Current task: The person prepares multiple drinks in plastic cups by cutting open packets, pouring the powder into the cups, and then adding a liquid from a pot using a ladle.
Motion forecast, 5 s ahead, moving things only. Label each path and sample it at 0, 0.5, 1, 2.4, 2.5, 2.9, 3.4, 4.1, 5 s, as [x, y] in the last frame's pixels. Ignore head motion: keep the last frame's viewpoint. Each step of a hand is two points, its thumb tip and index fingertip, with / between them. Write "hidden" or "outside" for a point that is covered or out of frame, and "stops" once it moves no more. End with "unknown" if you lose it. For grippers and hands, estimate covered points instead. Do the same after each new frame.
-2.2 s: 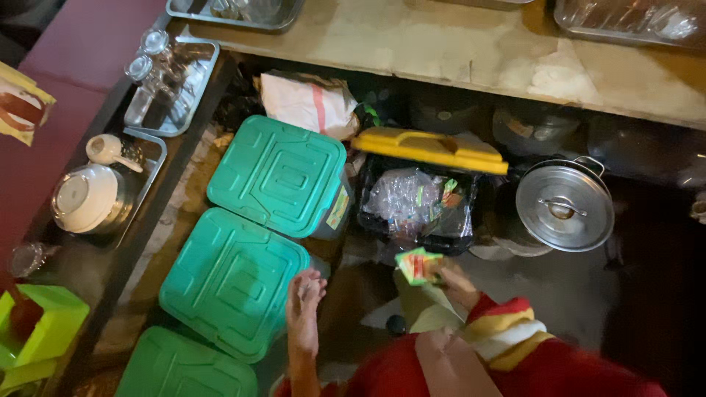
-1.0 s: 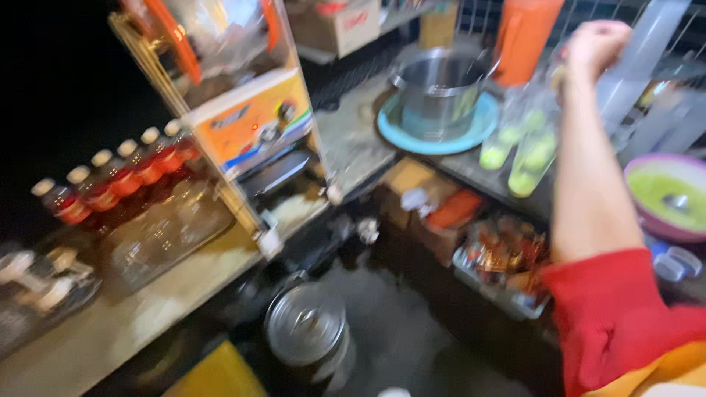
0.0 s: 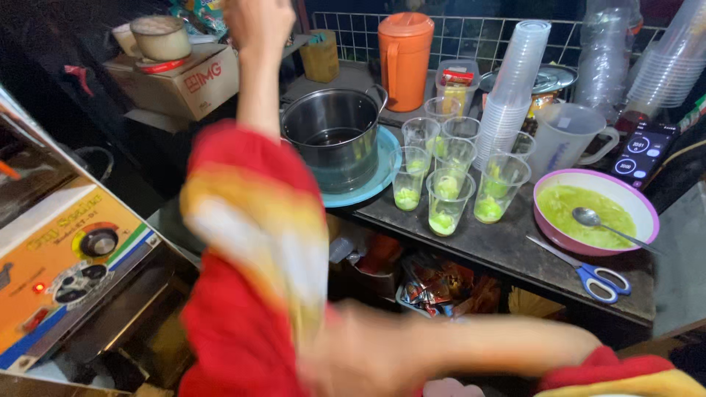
metal ladle: hidden hidden hidden [345, 101] [346, 97] [368, 122] [374, 121] [368, 96] [363, 99]
clear plastic cup with green pulp: [409, 179] [409, 179] [408, 178] [331, 176] [330, 177] [331, 183] [327, 177] [377, 168] [404, 171]
right hand: [311, 338]/[326, 329] [302, 292]/[317, 298] [395, 137]/[393, 125] [373, 74]/[368, 81] [378, 65]/[374, 75] [404, 93]/[402, 99] [426, 107]/[425, 124] [400, 76]/[397, 74] [381, 81]/[374, 82]

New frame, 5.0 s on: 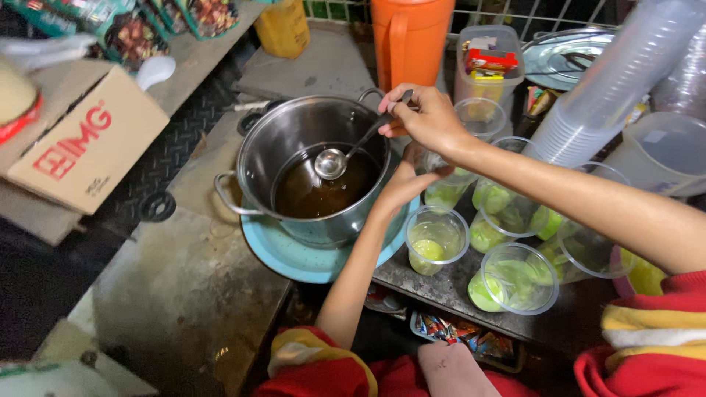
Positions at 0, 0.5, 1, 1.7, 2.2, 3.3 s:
metal ladle: [364, 138] [351, 168] [359, 158] [378, 146] [387, 213] [363, 159]
clear plastic cup with green pulp: [434, 240] [433, 242] [371, 268] [328, 274] [317, 277] [188, 300]
left hand: [455, 169]/[429, 133] [450, 284]/[404, 207] [378, 305]/[326, 239] [317, 278]/[288, 252] [302, 286]/[275, 250] [206, 293]/[125, 321]
right hand: [390, 107]/[379, 109] [368, 139]/[360, 142] [393, 115]/[386, 123] [437, 75]/[433, 82] [447, 171]/[434, 179] [386, 128]/[378, 137]

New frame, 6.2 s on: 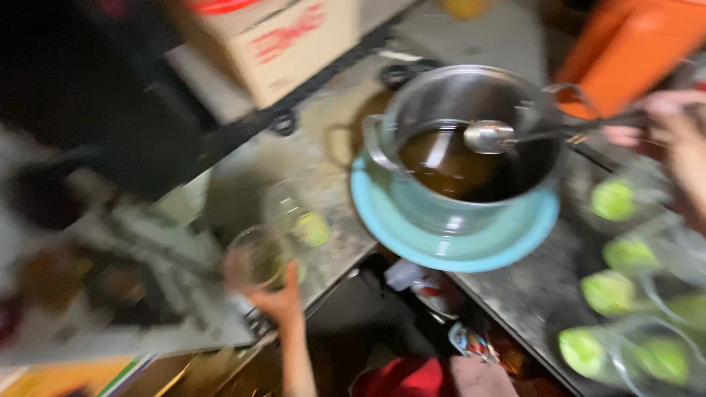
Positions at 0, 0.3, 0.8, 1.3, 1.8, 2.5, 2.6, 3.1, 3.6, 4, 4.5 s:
metal ladle: [557, 131] [543, 145] [535, 151] [507, 167] [559, 126] outside outside outside [624, 79] [624, 51] [553, 98]
clear plastic cup with green pulp: [629, 355] [629, 355] [613, 335] [454, 247] [440, 246] [533, 246] [560, 239] [589, 230] stops
clear plastic cup with green pulp: [631, 187] [631, 187] [631, 187] [631, 187] [631, 187] [631, 187] [631, 187] [631, 187] [615, 178] outside [608, 216]
left hand: [290, 264]/[226, 272] [407, 310]/[372, 290] [639, 385]/[618, 310] [483, 269]/[441, 212] [460, 261]/[429, 209] [566, 263]/[527, 202] [592, 255]/[561, 203] [612, 241]/[583, 183] [644, 195]/[663, 149] [700, 159]/[703, 76] [640, 272]/[540, 134]
right hand: [650, 103]/[648, 106] [615, 116]/[613, 122] [594, 132]/[582, 140] [550, 138]/[539, 142] [693, 77]/[667, 85] outside outside outside outside outside [627, 63]/[618, 65]

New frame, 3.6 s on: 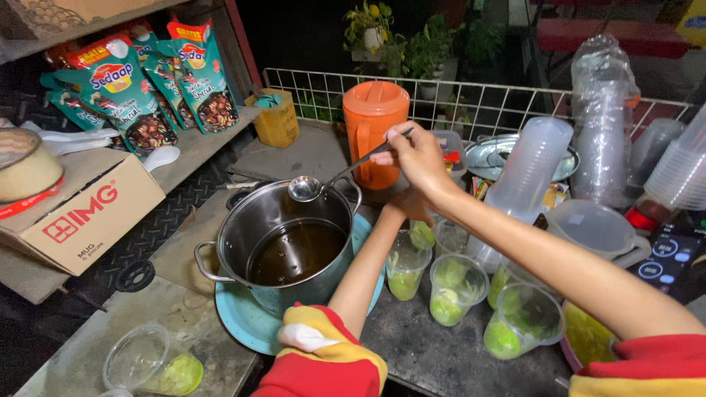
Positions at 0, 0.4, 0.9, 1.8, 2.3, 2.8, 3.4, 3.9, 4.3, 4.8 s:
metal ladle: [347, 169] [335, 156] [325, 188] [327, 220] [330, 244] [429, 221] [487, 145] [496, 146] [483, 150] [493, 146]
clear plastic cup with green pulp: [406, 265] [406, 265] [406, 265] [406, 265] [406, 265] [406, 265] [406, 265] [406, 265] [418, 250] [425, 249]
clear plastic cup with green pulp: [425, 221] [417, 168] [300, 259] [272, 330] [273, 331] [331, 244] [424, 202] stops
left hand: [441, 226]/[439, 193] [428, 198]/[401, 153] [324, 286]/[239, 226] [278, 324]/[241, 294] [273, 318]/[241, 287] [335, 246]/[297, 200] [438, 204]/[405, 176] [431, 251]/[404, 197] [433, 257]/[406, 208] [485, 259]/[462, 214]
right hand: [392, 132]/[385, 137] [382, 118]/[378, 121] [352, 158]/[346, 161] [359, 176]/[357, 181] [382, 192]/[377, 199] [506, 258]/[505, 249] [540, 123]/[535, 127] [551, 125]/[545, 130] [539, 122]/[535, 129] [545, 118]/[539, 126]

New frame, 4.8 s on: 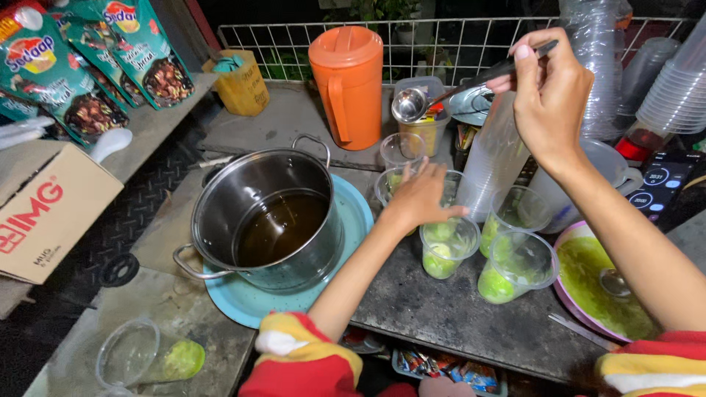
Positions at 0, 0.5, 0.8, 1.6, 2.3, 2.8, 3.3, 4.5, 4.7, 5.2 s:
metal ladle: [469, 84] [480, 76] [472, 48] [286, 208] [296, 196] [314, 246] [436, 239] [374, 123] [336, 145] [293, 194]
clear plastic cup with green pulp: [447, 192] [450, 193] [473, 157] [280, 348] [287, 313] [289, 314] [352, 269] [397, 233] stops
clear plastic cup with green pulp: [447, 245] [447, 245] [447, 245] [447, 245] [447, 245] [447, 245] [447, 245] [447, 245] [453, 246] [333, 299]
left hand: [469, 210]/[444, 165] [477, 210]/[456, 168] [499, 158]/[464, 117] [251, 355]/[207, 312] [285, 310]/[226, 300] [283, 309]/[219, 300] [362, 276]/[300, 246] [461, 283]/[421, 251] [464, 276]/[423, 239] [344, 334]/[300, 292]
right hand: [527, 42]/[520, 53] [545, 32]/[537, 42] outside/[538, 22] [300, 177]/[299, 181] [326, 144]/[326, 151] [369, 217]/[362, 221] [531, 264]/[497, 258] [425, 80]/[421, 88] [373, 101]/[375, 109] [320, 151]/[323, 157]

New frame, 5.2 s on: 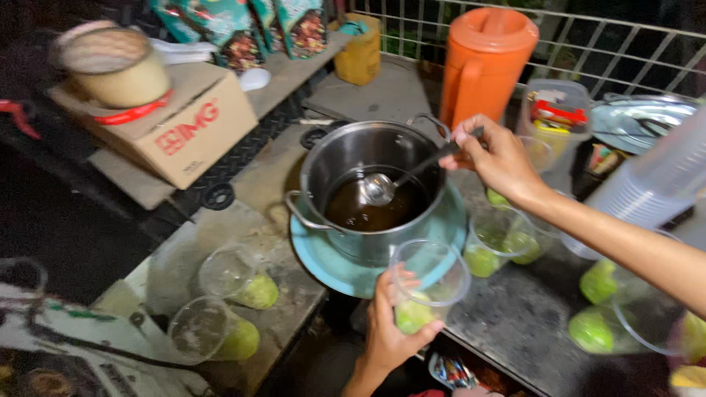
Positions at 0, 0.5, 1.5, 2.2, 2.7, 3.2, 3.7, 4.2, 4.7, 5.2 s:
metal ladle: [416, 170] [401, 191] [439, 239] outside outside [656, 185] [411, 194] [410, 195] [456, 174] [540, 316]
clear plastic cup with green pulp: [426, 285] [372, 275] [372, 264] [547, 295] [556, 266] stops
clear plastic cup with green pulp: [629, 322] [629, 322] [629, 322] [629, 322] [629, 322] [613, 329] [398, 280] [388, 271] [388, 275] [443, 274]
left hand: [441, 322]/[402, 267] [383, 297]/[346, 254] [378, 291]/[345, 242] [556, 329]/[524, 274] [606, 349]/[549, 299] outside/[613, 324] [423, 312]/[376, 271] [399, 297]/[363, 252] [402, 298]/[370, 253] [474, 308]/[427, 258]
right hand: [459, 133]/[460, 140] [418, 166]/[416, 172] [545, 264]/[529, 257] outside outside outside [447, 156]/[446, 160] [444, 156]/[442, 161] [539, 122]/[525, 131] outside

